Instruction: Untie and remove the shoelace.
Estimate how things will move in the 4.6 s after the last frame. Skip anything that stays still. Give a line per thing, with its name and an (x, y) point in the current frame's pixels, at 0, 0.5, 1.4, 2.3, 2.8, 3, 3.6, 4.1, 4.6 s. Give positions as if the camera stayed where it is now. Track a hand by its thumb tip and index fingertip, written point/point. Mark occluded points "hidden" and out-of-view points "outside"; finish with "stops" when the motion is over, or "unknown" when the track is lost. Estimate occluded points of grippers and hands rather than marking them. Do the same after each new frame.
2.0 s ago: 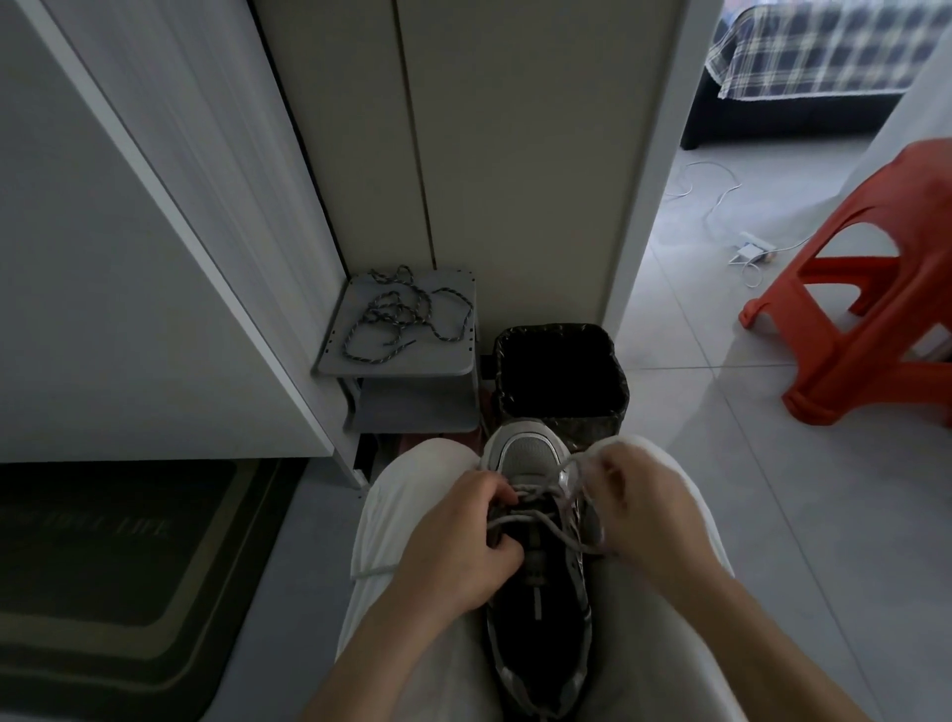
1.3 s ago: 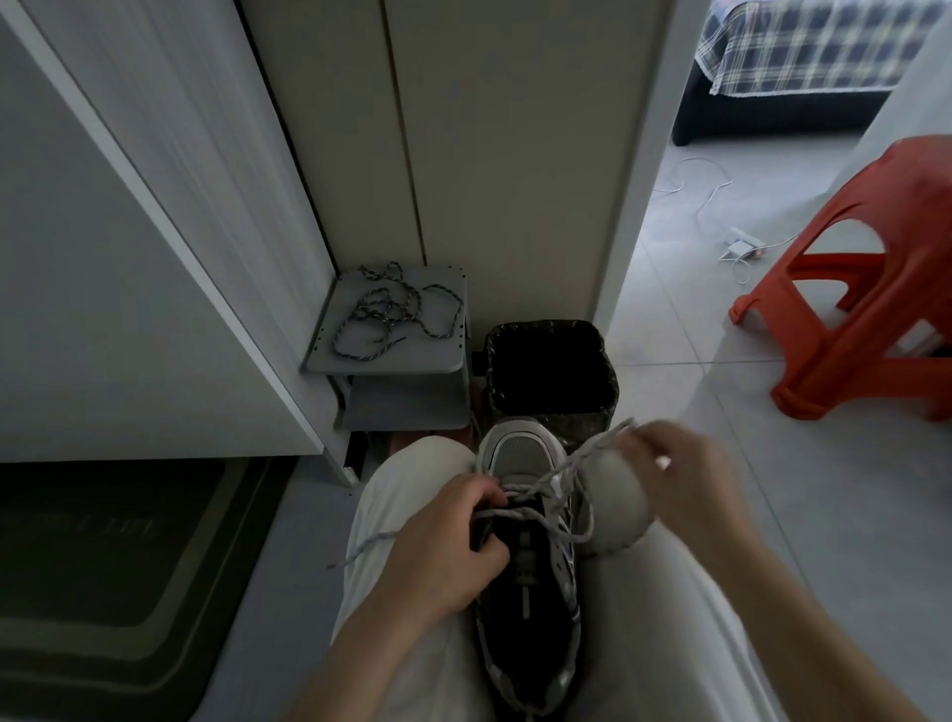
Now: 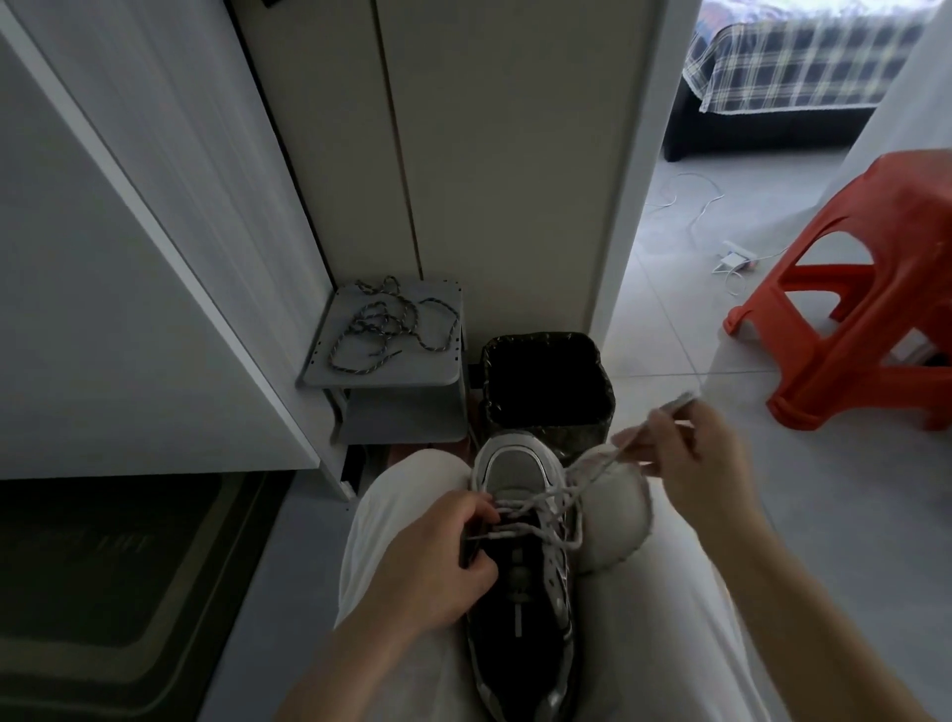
white shoelace: (577, 488) (555, 490) (540, 494) (552, 475) (505, 491) (510, 488) (493, 470) (489, 483) (472, 469)
left hand: (491, 553)/(502, 512) (490, 552)/(504, 515) (482, 514)/(486, 512) (475, 482)/(473, 490) (473, 461)/(464, 465) (496, 510)/(479, 521) (490, 500)/(479, 525) (494, 503)/(472, 532) (484, 499)/(458, 539)
right hand: (644, 413)/(642, 429) (560, 501)/(575, 519) (570, 494)/(594, 530) (506, 513)/(510, 511) (511, 515)/(519, 515) (506, 513)/(515, 514) (506, 519)/(516, 523) (498, 518)/(505, 522) (498, 518)/(499, 518)

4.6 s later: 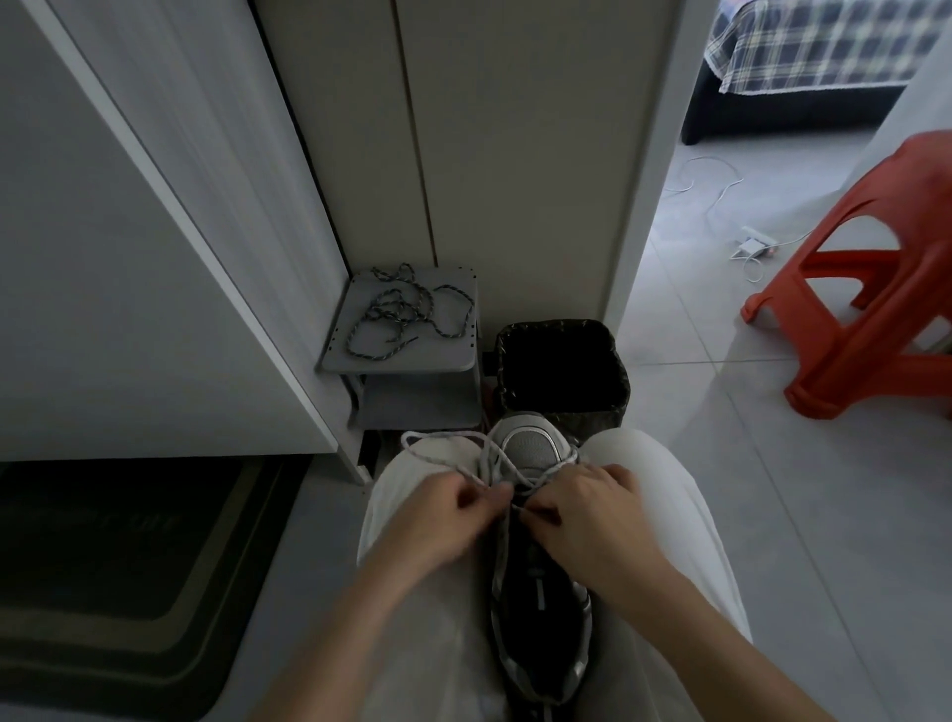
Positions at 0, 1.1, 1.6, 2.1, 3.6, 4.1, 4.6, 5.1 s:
gray and black sneaker: (534, 561) (536, 557) (538, 559) (539, 557) (540, 547) stops
white shoelace: (491, 453) (488, 454) (514, 476) (528, 489) (518, 399) (517, 394) (537, 398) (573, 410)
left hand: (503, 482)/(478, 520) (469, 466)/(476, 488) (476, 458)/(460, 461) (522, 484)/(507, 472) (482, 320)/(495, 338) (535, 411)/(540, 427) (533, 362)/(538, 376) (582, 467)/(564, 490)
right hand: (517, 500)/(518, 500) (539, 482)/(541, 453) (556, 480)/(555, 477) (537, 443)/(553, 448) (542, 460)/(545, 469) (523, 423)/(532, 420) (541, 461)/(553, 462) (573, 384)/(579, 398)

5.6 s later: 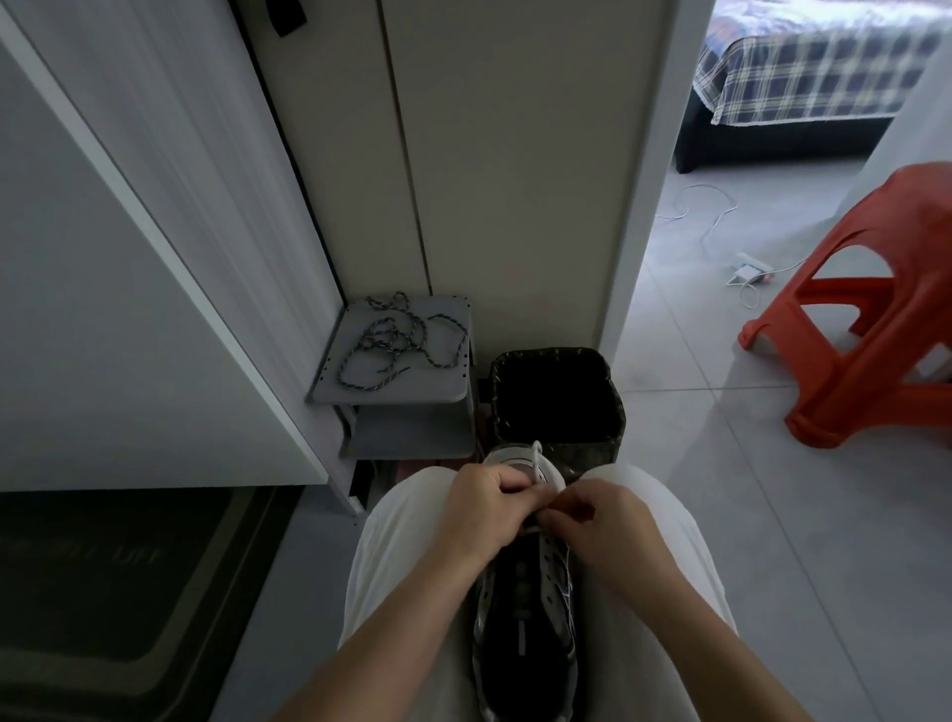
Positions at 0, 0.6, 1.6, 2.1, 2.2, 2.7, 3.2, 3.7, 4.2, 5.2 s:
gray and black sneaker: (524, 584) (523, 598) (519, 603) (520, 604) (520, 604) (520, 607) (521, 606) (520, 586) stops
white shoelace: (537, 476) (555, 513) (483, 483) (473, 406) (475, 428) (425, 416) (483, 464) (496, 451) (468, 360) (512, 276)
left hand: (557, 483)/(553, 501) (499, 496)/(482, 525) (482, 482)/(478, 500) (461, 416)/(460, 425) (490, 462)/(486, 475) (376, 364)/(390, 366) (496, 501)/(491, 509) (494, 437)/(495, 451) (201, 298)/(224, 297) (462, 220)/(467, 241)
right hand: (539, 512)/(544, 511) (564, 474)/(574, 501) (503, 518)/(500, 513) (457, 430)/(467, 441) (451, 418)/(458, 428) (477, 516)/(478, 515) (465, 456)/(462, 459) (478, 466)/(475, 408) (631, 403)/(627, 411) (573, 320)/(574, 326)

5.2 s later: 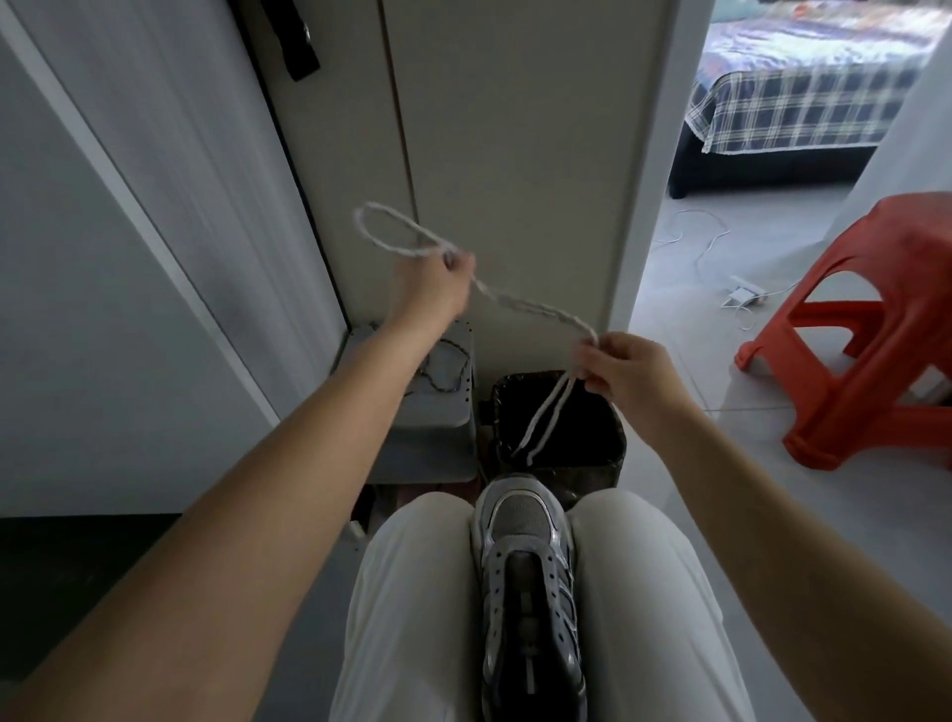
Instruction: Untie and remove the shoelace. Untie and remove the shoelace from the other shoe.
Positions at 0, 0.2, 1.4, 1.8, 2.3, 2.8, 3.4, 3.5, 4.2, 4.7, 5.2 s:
gray and black sneaker: (528, 603) (528, 603) (521, 560) (539, 585) (567, 622) (562, 647) (556, 673) hidden hidden hidden hidden
white shoelace: (513, 302) (554, 375) hidden hidden (542, 448) (542, 448) (542, 448) hidden hidden hidden hidden
gray and black sneaker: hidden hidden hidden (479, 628) (479, 654) (480, 671) (495, 570) (502, 580) (523, 578) (511, 538) (513, 536)
white shoelace: hidden hidden hidden (478, 600) (476, 629) (476, 654) (493, 537) (500, 544) (521, 529) (510, 498) (509, 500)
left hand: (468, 255)/(472, 274) (566, 388)/(544, 395) (539, 456)/(523, 494) (531, 441)/(528, 471) (463, 611)/(455, 624) (468, 658)/(463, 658) (469, 574)/(453, 590) (475, 588)/(454, 609) (492, 563)/(470, 585) (486, 529)/(469, 546) (485, 532)/(465, 549)
right hand: (574, 349)/(575, 355) (554, 310)/(551, 315) (534, 510)/(524, 481) (566, 578)/(554, 511) (586, 606)/(582, 598) (581, 647)/(578, 623) (508, 577)/(512, 524) (521, 592)/(515, 526) (544, 575)/(538, 503) (534, 533)/(527, 476) (536, 536)/(522, 481)

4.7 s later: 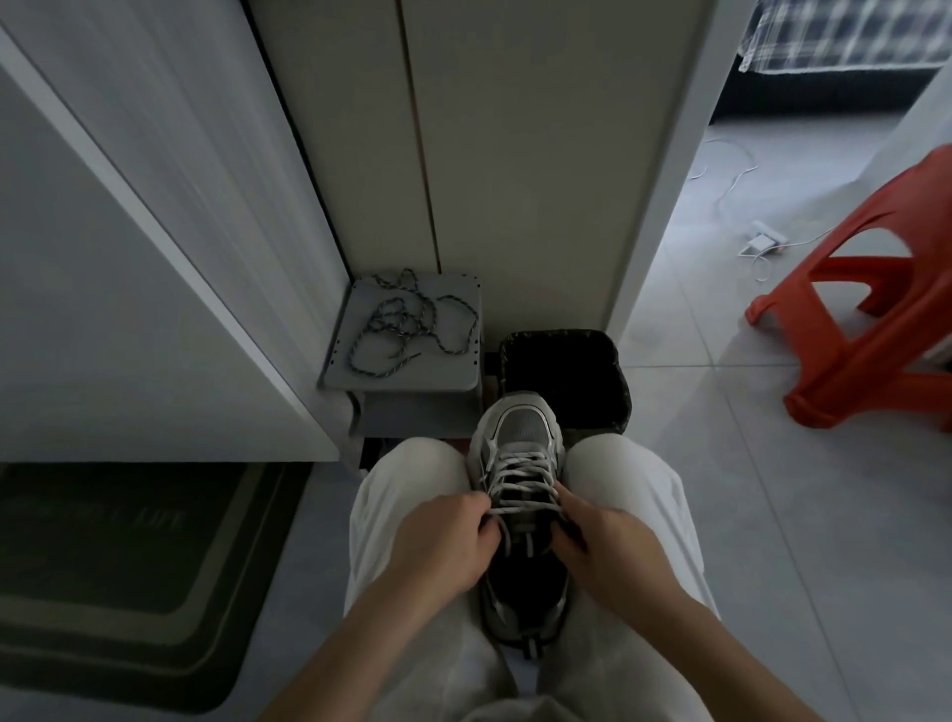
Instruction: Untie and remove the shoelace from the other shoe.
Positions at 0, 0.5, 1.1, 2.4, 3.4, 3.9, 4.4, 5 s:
white shoelace: (522, 482) (521, 484) (520, 479) (542, 466) (554, 464) (553, 456) (544, 461) (538, 451)
left hand: (498, 510)/(481, 526) (497, 513)/(478, 530) (533, 533)/(508, 511) (568, 539)/(538, 512) (546, 533)/(531, 506) (532, 528)/(522, 478) (505, 511)/(498, 498) (511, 455)/(500, 467)
right hand: (545, 517)/(539, 460) (547, 522)/(535, 466) (549, 510)/(553, 515) (552, 503)/(563, 508) (574, 496)/(576, 506) (610, 471)/(607, 483) (611, 482)/(613, 516) (499, 510)/(507, 492)

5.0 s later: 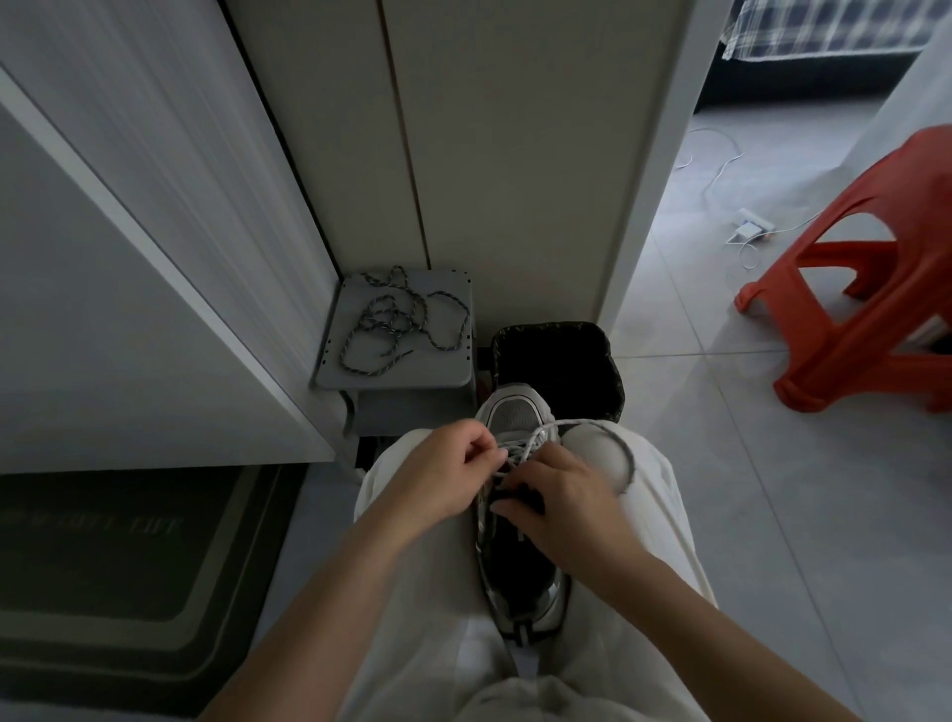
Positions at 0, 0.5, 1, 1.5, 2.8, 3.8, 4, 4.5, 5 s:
white shoelace: (533, 444) (512, 460) (498, 460) (483, 458) (487, 443) (517, 449) (529, 445) (532, 437) (548, 434)
left hand: (506, 449)/(495, 461) (486, 481)/(488, 486) (472, 451)/(464, 461) (418, 431)/(418, 435) (372, 489)/(350, 510) (521, 478)/(516, 474) (528, 480)/(531, 470) (539, 483)/(537, 476) (536, 493)/(525, 478)
right hand: (496, 504)/(504, 486) (505, 522)/(499, 510) (493, 506)/(501, 506) (504, 511)/(510, 513) (520, 489)/(535, 488) (522, 437)/(530, 444) (534, 466)/(560, 475) (550, 428)/(561, 441) (594, 410)/(590, 425)

